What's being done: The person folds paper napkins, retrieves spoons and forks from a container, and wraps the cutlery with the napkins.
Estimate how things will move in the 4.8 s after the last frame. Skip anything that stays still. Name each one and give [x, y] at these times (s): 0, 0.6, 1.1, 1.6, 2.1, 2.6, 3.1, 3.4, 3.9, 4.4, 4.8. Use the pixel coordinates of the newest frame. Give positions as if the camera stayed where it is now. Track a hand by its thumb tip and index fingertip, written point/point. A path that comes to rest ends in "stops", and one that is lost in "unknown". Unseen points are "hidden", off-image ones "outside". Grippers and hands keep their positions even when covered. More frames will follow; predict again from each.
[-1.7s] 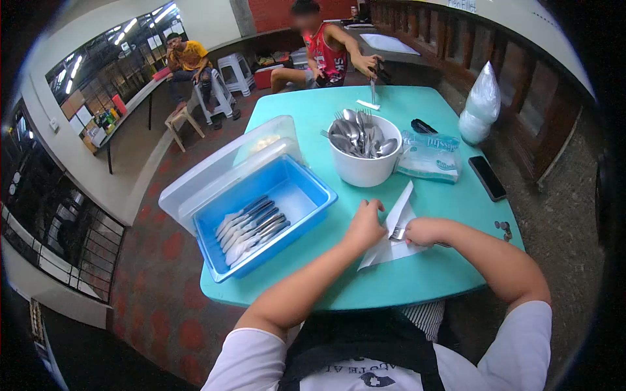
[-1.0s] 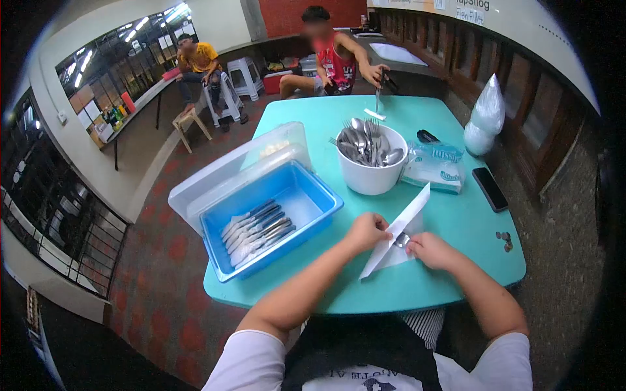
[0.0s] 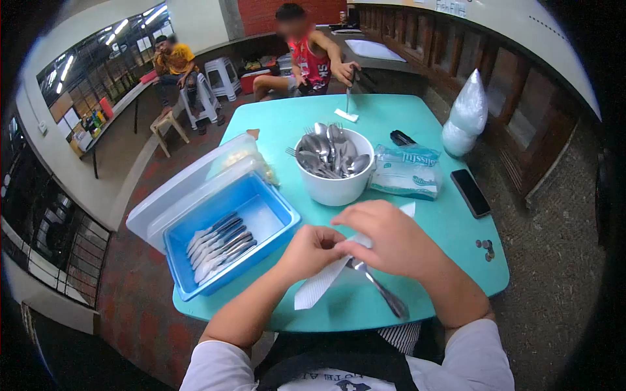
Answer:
white paper napkin: [339, 259] [344, 276] [336, 262] [347, 250] [354, 270] [354, 274] [362, 293] [363, 303] [373, 303] [361, 257] [336, 195]
metal spoon and fork pair: [372, 280] [373, 288] [354, 250] [380, 253] [390, 281] [389, 287] [402, 286] [401, 293] [412, 287] [394, 231] [335, 161]
left hand: [346, 252]/[347, 247] [352, 263]/[353, 259] [342, 242]/[349, 233] [334, 235]/[340, 232] [349, 251]/[354, 251] [349, 255]/[355, 253] [355, 273]/[348, 269] [358, 287]/[347, 291] [367, 285]/[353, 295] [346, 246]/[343, 257] [316, 206]/[324, 214]
right hand: [344, 247]/[342, 222] [359, 254]/[363, 249] [362, 254]/[360, 250] [376, 291]/[371, 287] [362, 249]/[358, 239] [362, 262]/[363, 261] [361, 278]/[368, 283] [362, 290]/[371, 292] [371, 289]/[373, 293] [412, 211]/[411, 218] [363, 267]/[356, 263]

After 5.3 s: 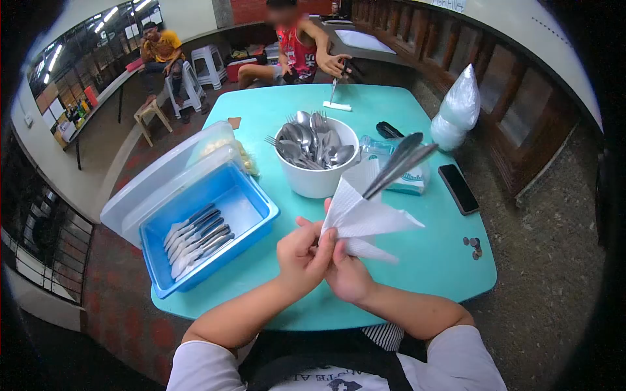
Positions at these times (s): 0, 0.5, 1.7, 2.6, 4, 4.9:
white paper napkin: [358, 217] [332, 200] [343, 205] [342, 254] [357, 247] [354, 215]
metal spoon and fork pair: [375, 189] [341, 166] [359, 188] hidden [378, 247] [381, 206]
left hand: [333, 230]/[332, 225] [307, 216]/[309, 212] [328, 216]/[328, 228] [329, 252]/[320, 255] [334, 246]/[330, 247] [331, 231]/[338, 224]
right hand: [340, 241]/[313, 219] [350, 220]/[310, 209] [339, 236]/[339, 233] [338, 255]/[334, 247] [363, 231]/[364, 227] [340, 229]/[314, 216]

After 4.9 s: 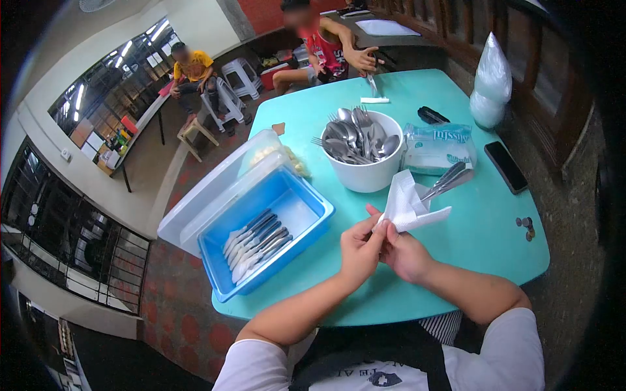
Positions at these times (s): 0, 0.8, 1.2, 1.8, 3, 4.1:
white paper napkin: [406, 205] [402, 198] [367, 190] [387, 206] [394, 241] [386, 241]
metal spoon and fork pair: [430, 194] [423, 184] [388, 170] [422, 203] [409, 241] hidden
left hand: [385, 224]/[391, 216] [379, 220]/[379, 204] [349, 202]/[353, 201] [372, 218]/[375, 220] [374, 242]/[380, 232] [376, 251]/[380, 242]
right hand: [393, 221]/[368, 211] [399, 206]/[385, 203] [410, 218]/[405, 201] [394, 229]/[390, 226] [394, 233]/[387, 244] [393, 250]/[395, 255]

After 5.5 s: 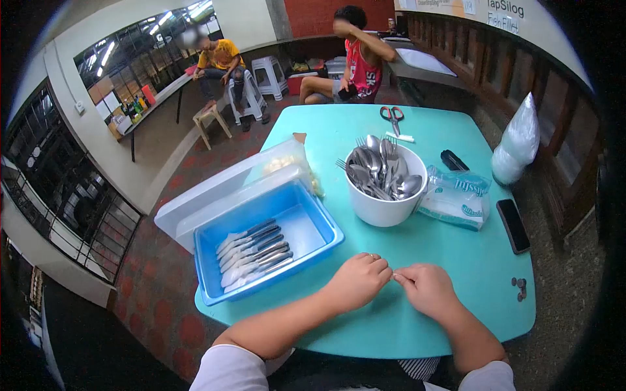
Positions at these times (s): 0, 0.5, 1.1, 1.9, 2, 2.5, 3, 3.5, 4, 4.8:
white paper napkin: [393, 276] hidden hidden [385, 274] [383, 275] [393, 273] [335, 259] [271, 239] [236, 262] [231, 265]
metal spoon and fork pair: hidden hidden hidden hidden hidden hidden hidden [306, 226] [258, 251] [254, 255]
left hand: [384, 282]/[386, 274] [384, 288]/[393, 277] [377, 284]/[381, 280] [379, 278]/[382, 266] [378, 280]/[381, 267] [382, 277]/[384, 269] [381, 283]/[392, 272] [396, 327]/[393, 320] [387, 316]/[388, 313] [387, 318]/[387, 315]
right hand: [398, 281]/[400, 278] [399, 289]/[395, 293] [393, 284]/[391, 284] [394, 275]/[391, 272] [393, 276]/[393, 271] [396, 275]/[397, 271] [402, 274]/[397, 284] [278, 241]/[281, 235] [242, 258]/[239, 254] [239, 258]/[236, 255]

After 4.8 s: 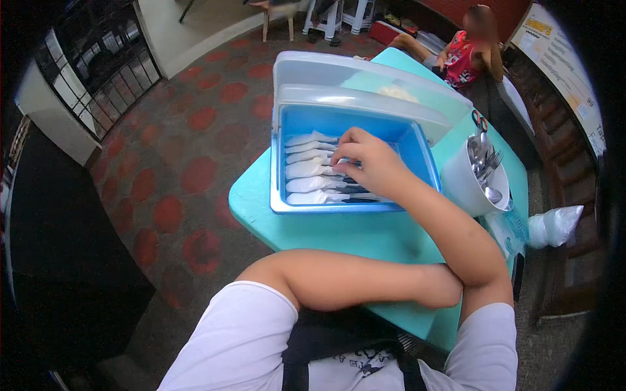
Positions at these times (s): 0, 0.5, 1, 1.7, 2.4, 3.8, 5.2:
left hand: [436, 298]/[435, 295] [444, 294]/[443, 288] [446, 294]/[447, 288] [449, 284]/[449, 279] [448, 286]/[448, 280] [445, 289]/[444, 282] [444, 289]/[443, 282]

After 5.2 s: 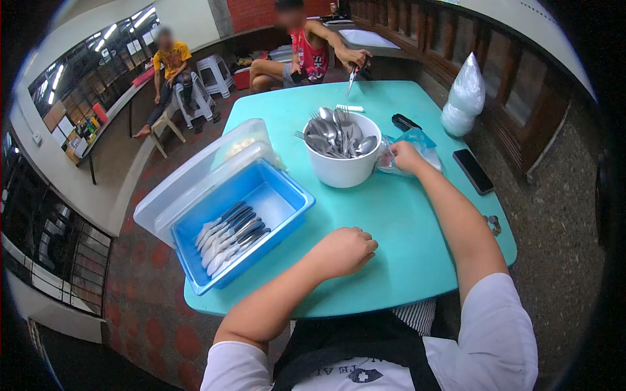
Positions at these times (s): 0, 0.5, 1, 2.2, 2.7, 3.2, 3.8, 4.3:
right hand: [390, 160]/[387, 156] [396, 160]/[389, 158] [399, 160]/[388, 159] [394, 164]/[395, 159] [397, 162]/[396, 159] [398, 160]/[397, 158] [398, 157]/[396, 145] [399, 158]/[396, 138]

